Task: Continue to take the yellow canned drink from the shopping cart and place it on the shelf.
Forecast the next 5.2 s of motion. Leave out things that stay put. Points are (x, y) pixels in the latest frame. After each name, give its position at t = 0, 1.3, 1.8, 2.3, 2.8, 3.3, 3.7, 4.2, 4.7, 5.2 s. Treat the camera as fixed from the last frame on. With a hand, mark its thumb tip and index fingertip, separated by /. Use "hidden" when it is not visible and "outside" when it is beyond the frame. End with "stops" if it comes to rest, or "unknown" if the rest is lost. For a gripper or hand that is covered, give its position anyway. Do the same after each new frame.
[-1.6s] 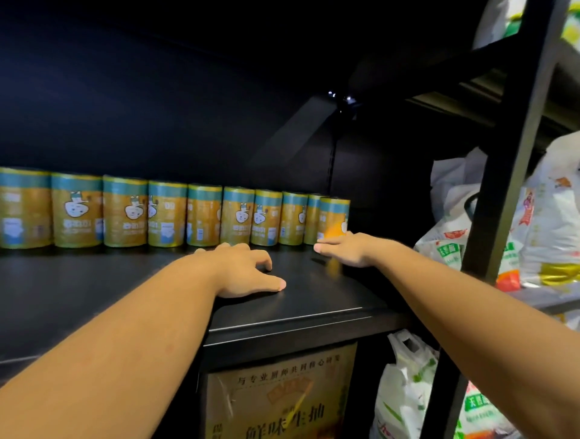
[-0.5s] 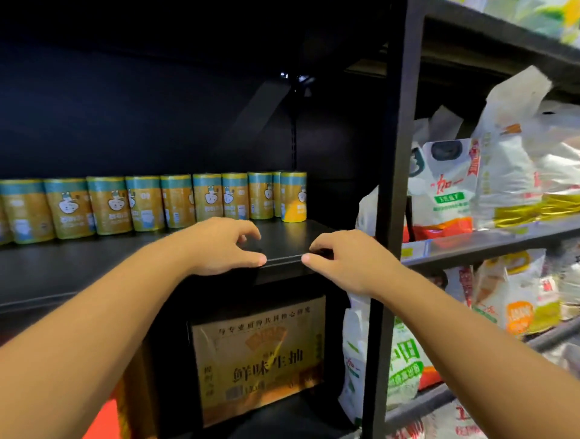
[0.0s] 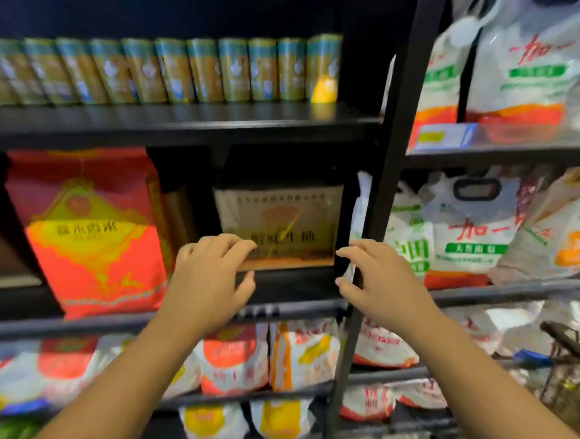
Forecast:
right hand: (336, 274)/(336, 246) outside outside outside outside outside outside outside outside outside

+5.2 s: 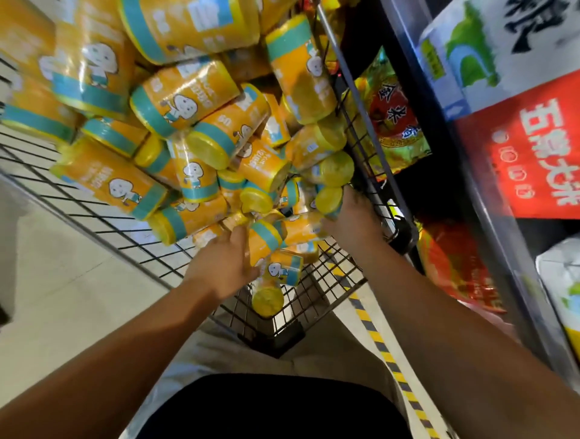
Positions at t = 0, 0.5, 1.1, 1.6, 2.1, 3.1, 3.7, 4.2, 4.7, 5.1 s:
yellow can with teal band: (260, 243) (254, 250) (226, 277) (148, 388) outside hidden hidden hidden hidden hidden
yellow can with teal band: (332, 201) (333, 205) (314, 236) (313, 421) outside hidden hidden hidden hidden hidden
left hand: (263, 267)/(243, 232) (280, 264)/(238, 240) (262, 284)/(230, 259) outside/(211, 287) outside unknown
right hand: (320, 224)/(346, 188) (322, 222)/(348, 192) (301, 239)/(286, 208) outside/(303, 314) outside unknown

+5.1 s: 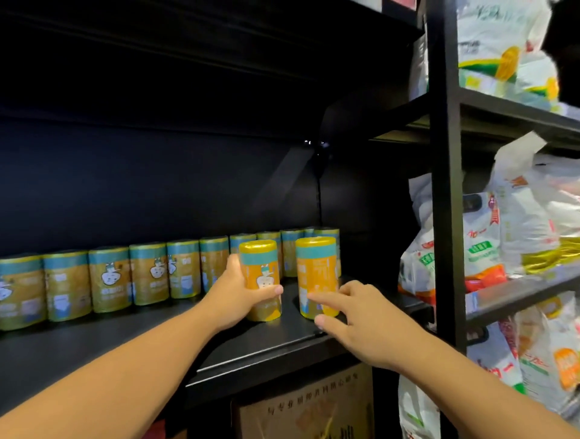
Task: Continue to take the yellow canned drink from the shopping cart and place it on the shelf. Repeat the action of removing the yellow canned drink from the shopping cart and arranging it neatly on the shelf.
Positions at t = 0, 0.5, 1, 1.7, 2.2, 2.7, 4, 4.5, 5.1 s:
yellow can with teal band: (261, 280) (260, 280) (259, 280) (278, 265) (277, 261) (277, 261) hidden hidden hidden
yellow can with teal band: (318, 276) (305, 259) (304, 255) (307, 256) (307, 256) (307, 256) hidden hidden hidden
left hand: (284, 292)/(256, 264) (275, 301)/(250, 268) (272, 299)/(247, 268) (285, 283)/(271, 269) (284, 274)/(262, 272) (290, 291)/(257, 274) outside unknown
right hand: (315, 312)/(309, 287) (295, 291)/(299, 270) (298, 280)/(303, 269) (323, 304)/(324, 288) (323, 303)/(325, 289) (325, 303)/(325, 292) outside unknown

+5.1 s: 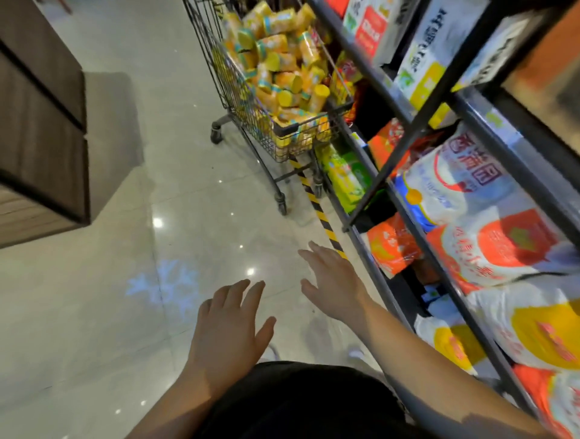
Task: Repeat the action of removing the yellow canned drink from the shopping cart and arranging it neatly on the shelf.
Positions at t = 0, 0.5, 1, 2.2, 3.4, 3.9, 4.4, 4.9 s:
yellow can with teal band: hidden hidden (289, 131) (289, 131) (295, 135) (290, 109) (282, 52) (277, 30)
yellow can with teal band: hidden (304, 122) (304, 122) (304, 122) (314, 108) (317, 91) (312, 46) (309, 45)
left hand: (269, 321)/(256, 295) (275, 174)/(264, 155) (254, 112)/(241, 109) (283, 87)/(280, 86) (293, 134)/(297, 128) (303, 99)/(291, 111) (283, 37)/(288, 53) (285, 14)/(290, 40)
right hand: (302, 278)/(300, 247) (338, 215)/(332, 198) (291, 110)/(288, 93) (309, 70)/(313, 66) (312, 112)/(320, 110) (310, 93)/(319, 91) (304, 45)/(307, 52) (299, 38)/(312, 49)

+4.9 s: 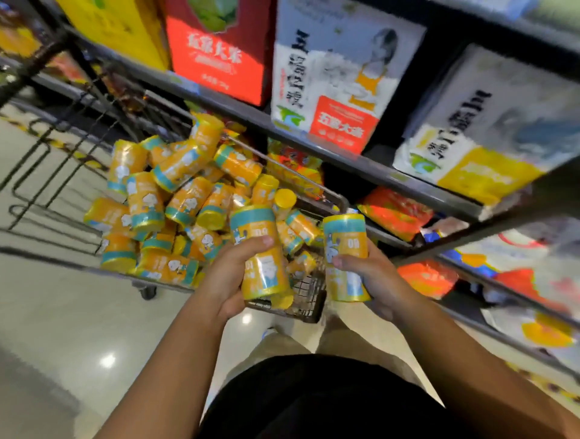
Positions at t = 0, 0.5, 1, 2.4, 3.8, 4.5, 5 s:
yellow can with teal band: (259, 253) (504, 299) outside hidden hidden hidden hidden
yellow can with teal band: (346, 258) outside outside hidden hidden hidden hidden
left hand: (276, 244)/(275, 238) (547, 317)/(510, 282) outside unknown
right hand: (329, 264)/(329, 240) outside outside unknown

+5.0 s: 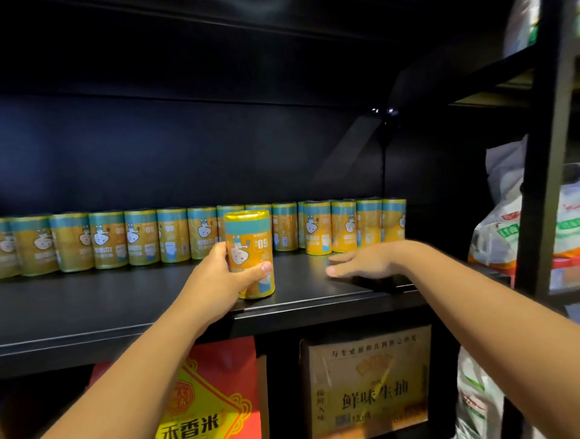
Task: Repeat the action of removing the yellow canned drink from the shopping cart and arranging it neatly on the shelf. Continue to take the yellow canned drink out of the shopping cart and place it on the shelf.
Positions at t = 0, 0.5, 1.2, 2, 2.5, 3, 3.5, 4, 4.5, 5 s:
yellow can with teal band: (250, 254) (294, 238) (288, 237) (292, 230) (292, 232) (292, 232) hidden hidden hidden hidden
left hand: (268, 262)/(249, 248) (301, 252)/(283, 246) (293, 259)/(287, 251) (302, 249)/(276, 251) (310, 295)/(288, 295) outside outside unknown
right hand: (324, 266)/(329, 256) (350, 276)/(352, 264) (353, 273)/(351, 261) (354, 270)/(352, 259) (378, 256)/(382, 278) outside outside unknown

